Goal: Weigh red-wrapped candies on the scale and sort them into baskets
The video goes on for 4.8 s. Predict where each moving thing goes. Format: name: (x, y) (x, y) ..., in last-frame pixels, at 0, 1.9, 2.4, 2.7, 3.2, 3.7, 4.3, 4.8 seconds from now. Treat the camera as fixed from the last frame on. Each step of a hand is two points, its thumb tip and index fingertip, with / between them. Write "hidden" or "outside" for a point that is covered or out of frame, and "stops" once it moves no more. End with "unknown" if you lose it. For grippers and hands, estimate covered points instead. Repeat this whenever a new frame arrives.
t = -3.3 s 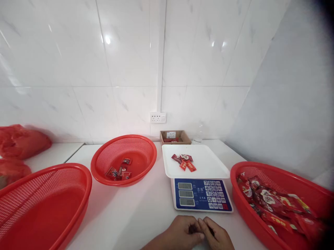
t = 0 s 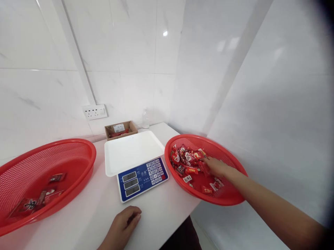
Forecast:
square red packet with gold print: (206, 167) (133, 157) stops
pair of red-and-white wrapped candies: hidden hidden (203, 167) (202, 167) (161, 141) (129, 146) (134, 144) (131, 144)
left hand: (140, 214)/(142, 216) (138, 214)/(140, 213) (139, 214)/(140, 214) (138, 215)/(140, 214) (136, 218)/(140, 215) stops

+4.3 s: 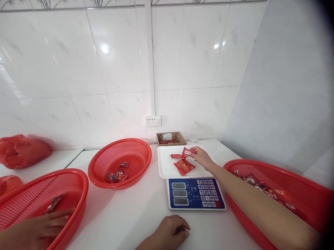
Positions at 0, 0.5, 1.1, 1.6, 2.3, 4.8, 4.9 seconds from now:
pair of red-and-white wrapped candies: (185, 153) (182, 153) (175, 152) (180, 158) (176, 157) (181, 158) (181, 158)
right hand: (188, 153)/(189, 151) (184, 156)/(183, 152) (177, 158)/(177, 155) (182, 157)/(182, 157) (178, 168)/(175, 155) unknown

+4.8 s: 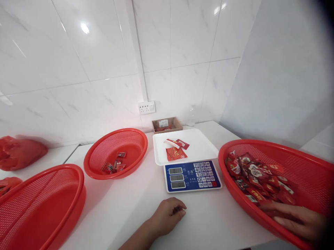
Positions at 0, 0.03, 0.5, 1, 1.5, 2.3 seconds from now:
small red-orange wrapped candy: hidden hidden hidden (235, 170) (183, 152) (185, 152)

